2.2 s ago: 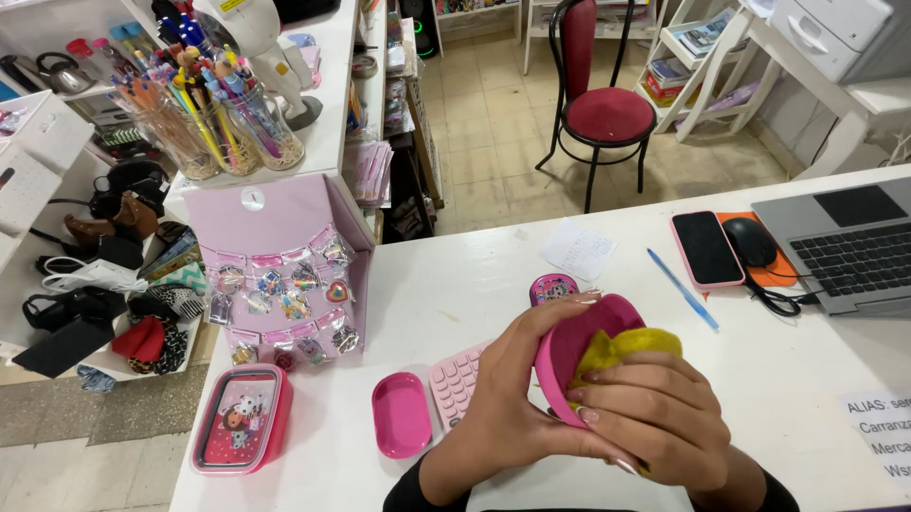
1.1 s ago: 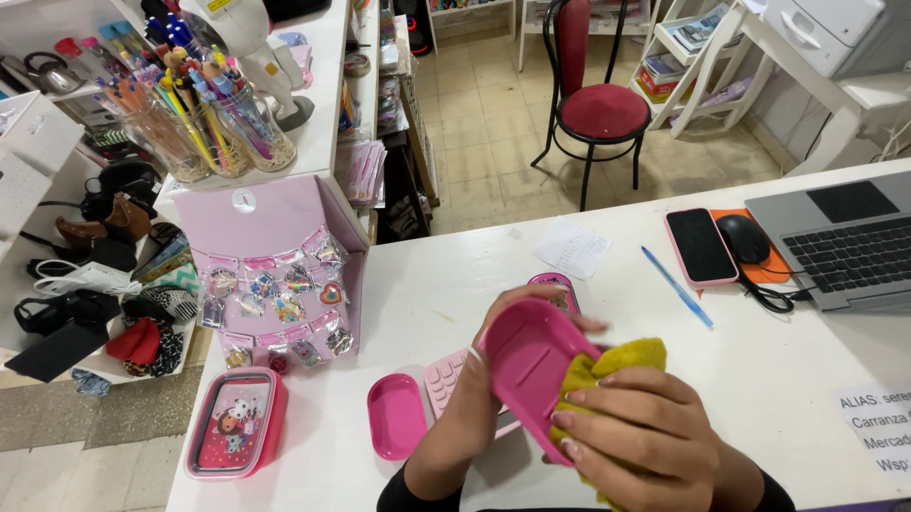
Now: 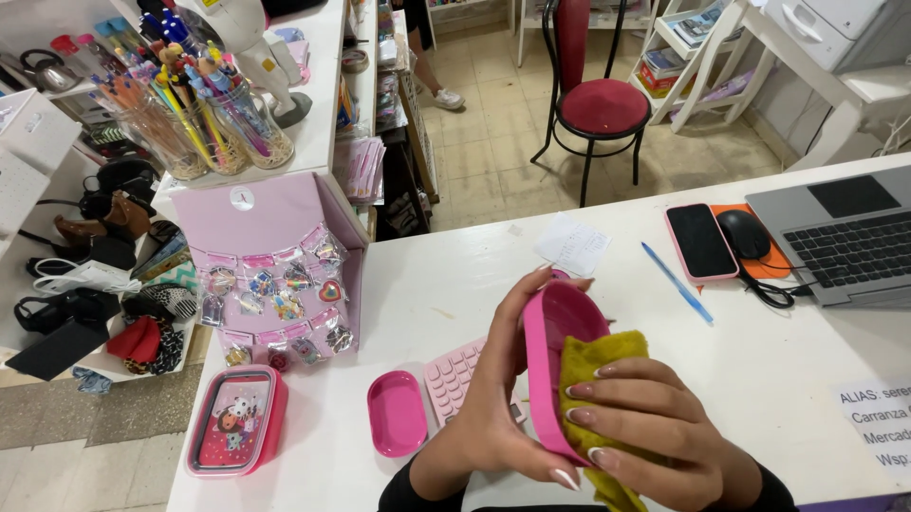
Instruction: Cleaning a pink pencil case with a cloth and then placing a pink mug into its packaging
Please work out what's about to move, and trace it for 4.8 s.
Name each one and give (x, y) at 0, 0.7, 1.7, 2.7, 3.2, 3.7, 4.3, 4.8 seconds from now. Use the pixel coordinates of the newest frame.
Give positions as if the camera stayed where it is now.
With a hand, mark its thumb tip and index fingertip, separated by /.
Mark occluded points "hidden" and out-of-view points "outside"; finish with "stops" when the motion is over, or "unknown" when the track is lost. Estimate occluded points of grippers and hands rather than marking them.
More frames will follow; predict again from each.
yellow cloth: (601, 377) (601, 367) outside outside outside outside outside outside
pink pencil case base with ridges: (561, 363) (542, 368) outside outside outside outside outside outside
left hand: (572, 484)/(547, 271) (560, 452)/(576, 288) outside outside outside outside outside outside
right hand: (602, 456)/(609, 458) (579, 427)/(577, 400) outside outside outside outside outside outside

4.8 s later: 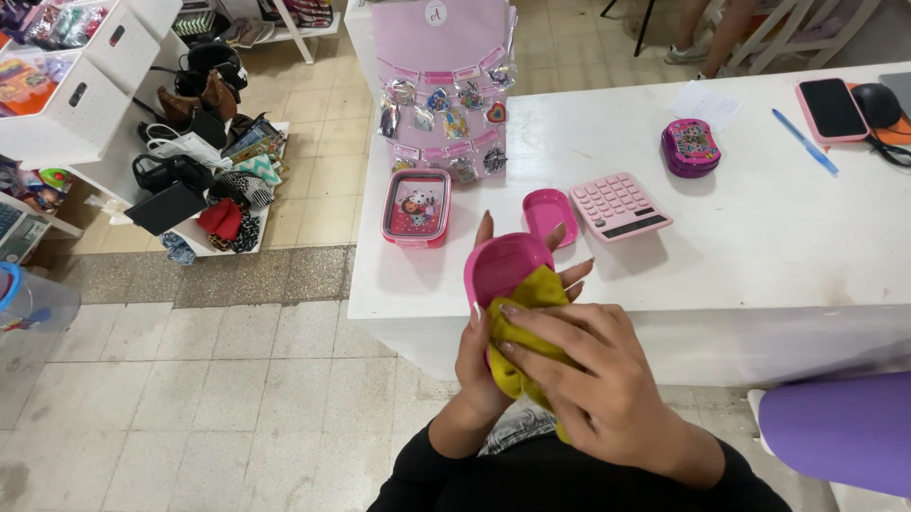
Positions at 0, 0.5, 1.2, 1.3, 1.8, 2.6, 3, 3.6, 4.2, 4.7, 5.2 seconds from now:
yellow cloth: (524, 330) (581, 336) (576, 328) (580, 336) (546, 347) (585, 341) (578, 332) (548, 350) (552, 383) (546, 338) (610, 340)
pink pencil case base with ridges: (505, 284) (548, 325) (549, 318) (560, 320) (508, 305) (544, 328) (533, 318) (521, 315) (521, 313) (522, 303) (531, 308)
left hand: (478, 312)/(488, 224) (552, 357)/(560, 261) (550, 354)/(565, 254) (584, 375)/(563, 261) (499, 366)/(502, 279) (544, 378)/(560, 285) (534, 349)/(550, 275) (521, 372)/(529, 290) (537, 365)/(529, 301) (486, 356)/(519, 298) (471, 286)/(500, 256)
right hand: (543, 369)/(500, 348) (595, 350)/(562, 315) (591, 341)/(554, 315) (600, 342)/(575, 297) (552, 404)/(522, 370) (579, 383)/(580, 361) (580, 355)/(562, 346) (555, 381)/(547, 365) (554, 366)/(564, 304) (543, 405)/(522, 373) (595, 372)/(635, 299)

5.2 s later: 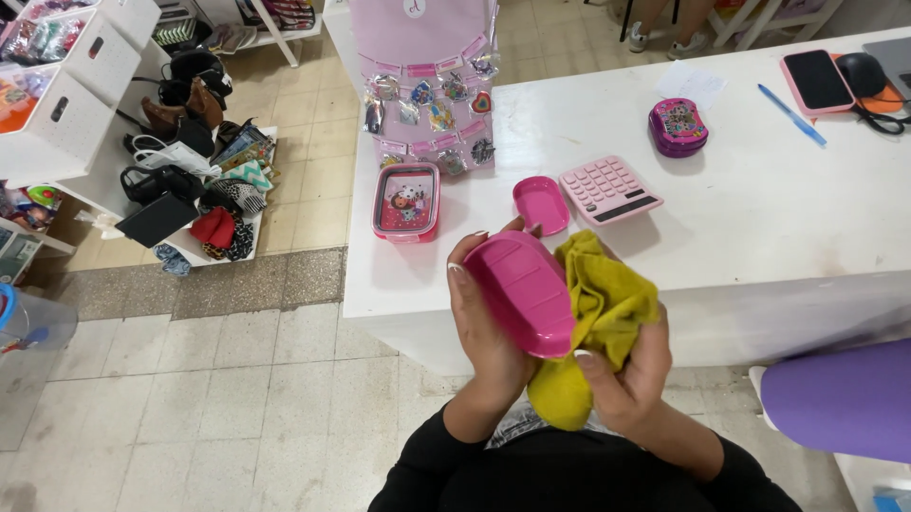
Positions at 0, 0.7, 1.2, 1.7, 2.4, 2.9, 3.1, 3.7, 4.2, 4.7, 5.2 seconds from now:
yellow cloth: (598, 320) (583, 307) (604, 208) (564, 265) (581, 241) (618, 280) (629, 275) (546, 269) (562, 275) (562, 278) (527, 305)
pink pencil case base with ridges: (521, 294) (548, 263) (539, 269) (495, 223) (481, 226) stops
pink pencil case lid: (541, 205) (541, 205) (541, 205) (541, 205) (540, 211) (551, 260) (544, 245) (520, 263) (527, 272) (530, 274) (520, 253)
left hand: (455, 273)/(483, 243) (547, 286)/(566, 193) (512, 254)/(545, 250) (512, 208)/(488, 172) (476, 171)/(514, 172) (511, 217)/(572, 212) (503, 234)/(532, 193) (498, 245)/(546, 206) (522, 265)/(541, 212) (530, 271)/(532, 218) (494, 257)/(506, 214)
right hand: (584, 353)/(621, 278) (592, 333)/(581, 279) (619, 202)/(611, 178) (541, 244)/(535, 207) (575, 249)/(567, 220) (616, 279)/(592, 260) (629, 271)/(609, 222) (542, 292)/(536, 254) (560, 302)/(554, 246) (547, 309)/(550, 238) (526, 359)/(528, 282)

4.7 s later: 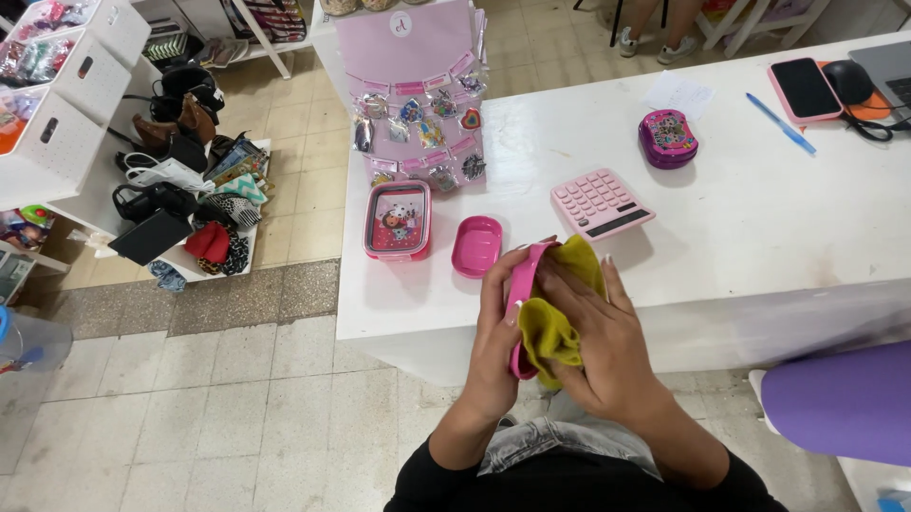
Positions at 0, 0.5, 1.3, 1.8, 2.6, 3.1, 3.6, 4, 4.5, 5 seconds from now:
yellow cloth: (558, 316) (523, 343) (535, 345) (540, 331) (580, 321) (534, 369) (545, 366) (522, 358) (518, 372) (521, 375)
pink pencil case lid: (525, 306) (515, 285) (511, 294) (521, 317) (544, 324) (510, 309) (510, 332) (493, 313) (494, 330) (496, 307)
left hand: (525, 312)/(525, 254) (488, 299)/(499, 249) (481, 329)/(494, 270) (512, 344)/(523, 282) (539, 363)/(552, 281) (479, 345)/(494, 258) (503, 376)/(511, 284) (476, 349)/(485, 269) (470, 357)/(484, 279) (473, 346)/(478, 271)
right hand: (543, 348)/(545, 274) (523, 400)/(523, 320) (528, 412)/(512, 386) (541, 365)/(536, 336) (559, 330)/(550, 297) (528, 433)/(509, 383) (557, 429)/(542, 342) (531, 397)/(497, 361) (542, 465)/(490, 396) (528, 435)/(486, 397)

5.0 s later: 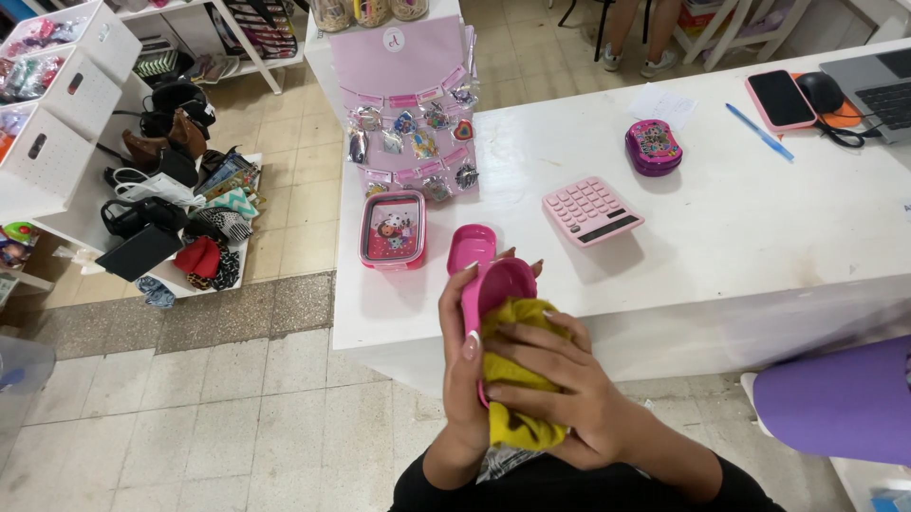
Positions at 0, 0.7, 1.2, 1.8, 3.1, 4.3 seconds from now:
yellow cloth: (521, 373) (551, 353) (538, 418) (542, 378) (568, 373) (580, 367)
pink pencil case lid: (494, 306) (520, 330) (483, 322) (507, 315) (526, 296) (532, 331)
left hand: (475, 342)/(477, 270) (528, 365)/(530, 289) (492, 355)/(483, 294) (496, 345)/(501, 276) (548, 350)/(491, 270) (527, 420)/(526, 283)
right hand: (530, 431)/(487, 395) (536, 370)/(527, 321) (528, 404)/(501, 359) (535, 416)/(538, 347) (559, 370)/(583, 345) (578, 388)/(577, 371)

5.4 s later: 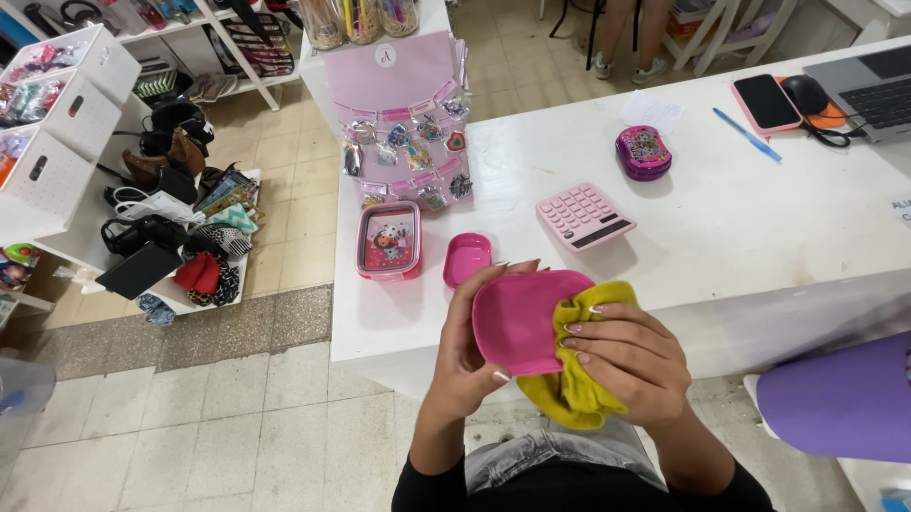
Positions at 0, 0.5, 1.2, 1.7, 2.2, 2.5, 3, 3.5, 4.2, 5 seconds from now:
yellow cloth: (581, 358) (584, 360) (582, 371) (560, 378) (576, 353) (553, 378) (543, 388) (549, 377) (556, 369) (579, 390)
pink pencil case lid: (527, 323) (549, 317) (519, 336) (521, 340) (522, 321) (499, 330) (507, 320) (506, 339) (519, 329) (526, 342)
left hand: (508, 373)/(502, 271) (558, 404)/(514, 299) (456, 326)/(492, 252) (486, 370)/(548, 272) (562, 376)/(511, 265) (477, 353)/(514, 284) (493, 348)/(489, 261) (470, 316)/(511, 272) (515, 370)/(528, 274) (513, 384)/(542, 289)
right hand: (580, 365)/(580, 360) (568, 383)/(577, 372) (582, 371)/(582, 365) (559, 389)/(564, 385) (560, 355)/(566, 337) (548, 382)/(552, 382) (544, 390)/(542, 381) (551, 377)/(550, 365) (549, 373)/(552, 354) (581, 367)/(575, 358)

